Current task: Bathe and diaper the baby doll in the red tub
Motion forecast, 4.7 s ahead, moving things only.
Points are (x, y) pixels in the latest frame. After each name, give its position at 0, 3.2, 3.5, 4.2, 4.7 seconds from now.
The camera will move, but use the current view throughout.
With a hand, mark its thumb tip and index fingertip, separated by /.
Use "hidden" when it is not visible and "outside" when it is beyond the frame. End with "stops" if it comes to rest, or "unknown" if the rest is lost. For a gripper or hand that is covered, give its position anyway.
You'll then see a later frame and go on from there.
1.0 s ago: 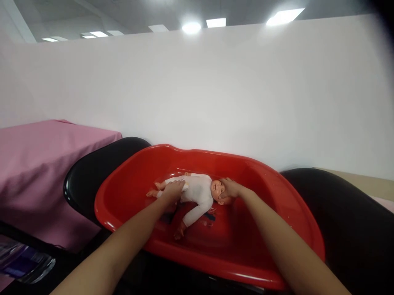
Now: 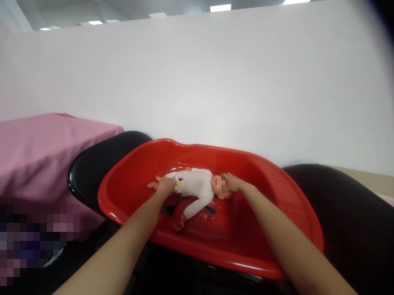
white washcloth with colored print: (176, 186) (194, 183) (209, 196) (199, 184) (211, 197)
left hand: (173, 185)/(175, 182) (198, 179)/(198, 178) (207, 196)/(212, 197) (201, 180)/(201, 178) (211, 208)/(213, 206)

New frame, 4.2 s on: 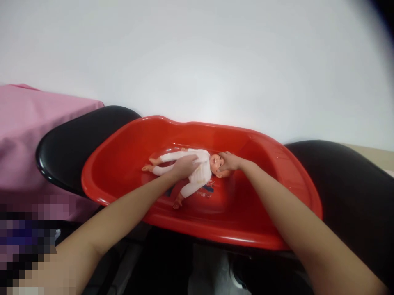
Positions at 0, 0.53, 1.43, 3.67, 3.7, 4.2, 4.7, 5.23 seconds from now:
white washcloth with colored print: (196, 165) (209, 177) (181, 200) hidden hidden hidden hidden hidden
left hand: (198, 160)/(198, 158) (209, 187)/(211, 185) (187, 199)/(190, 196) outside outside (158, 271)/(163, 265) (184, 277)/(185, 278) outside
right hand: (218, 172)/(217, 157) (217, 172)/(217, 158) (217, 173)/(216, 157) outside outside outside (246, 292)/(234, 279) outside

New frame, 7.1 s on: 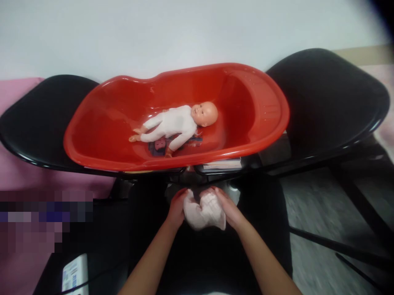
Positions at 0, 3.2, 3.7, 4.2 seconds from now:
pale pink gauze cloth: (205, 212) (207, 194) (201, 196) (197, 195)
left hand: (189, 191)/(187, 189) (191, 202)/(196, 201) (203, 202)/(206, 198) (192, 189)/(195, 187)
right hand: (216, 189)/(212, 187) (220, 192)/(215, 190) (204, 207)/(194, 199) (204, 203)/(203, 187)

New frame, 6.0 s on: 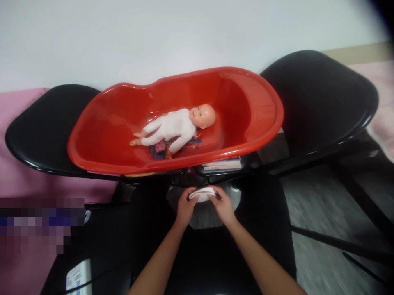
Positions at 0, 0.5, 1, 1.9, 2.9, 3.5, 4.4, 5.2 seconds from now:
pale pink gauze cloth: (203, 194) (204, 198) (197, 206) (201, 200) (200, 200) (200, 202) (201, 199) (201, 197)
right hand: (210, 194)/(210, 185) (210, 192)/(208, 192) (198, 211)/(197, 207) (212, 202)/(207, 200) (209, 204)/(205, 201) (206, 211)/(205, 208) (208, 205)/(208, 203) (209, 195)/(210, 201)

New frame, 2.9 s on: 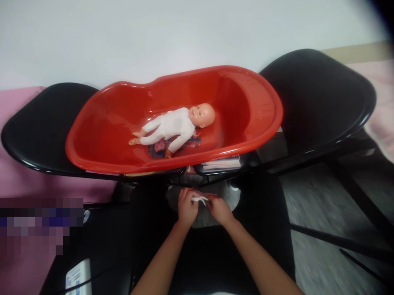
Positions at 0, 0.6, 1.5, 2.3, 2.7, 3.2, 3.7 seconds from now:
pale pink gauze cloth: (199, 199) (199, 201) (200, 198) (200, 196) (205, 198) (207, 195) (206, 192)
left hand: (195, 197)/(197, 199) (196, 197)/(198, 199) (195, 197)/(195, 197) (187, 188)/(187, 185) (200, 195)/(202, 192) (208, 204)/(212, 201) unknown
right hand: (208, 202)/(205, 200) (205, 210)/(204, 207) (207, 204)/(207, 201) (209, 193)/(209, 200) (207, 193)/(205, 196) unknown

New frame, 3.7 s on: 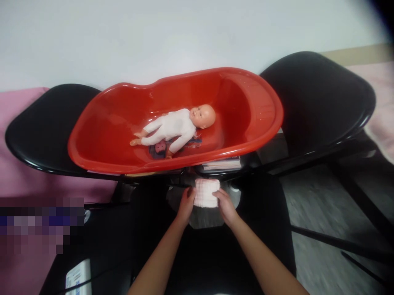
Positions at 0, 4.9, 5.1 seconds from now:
pale pink gauze cloth: (207, 193) hidden (197, 125)

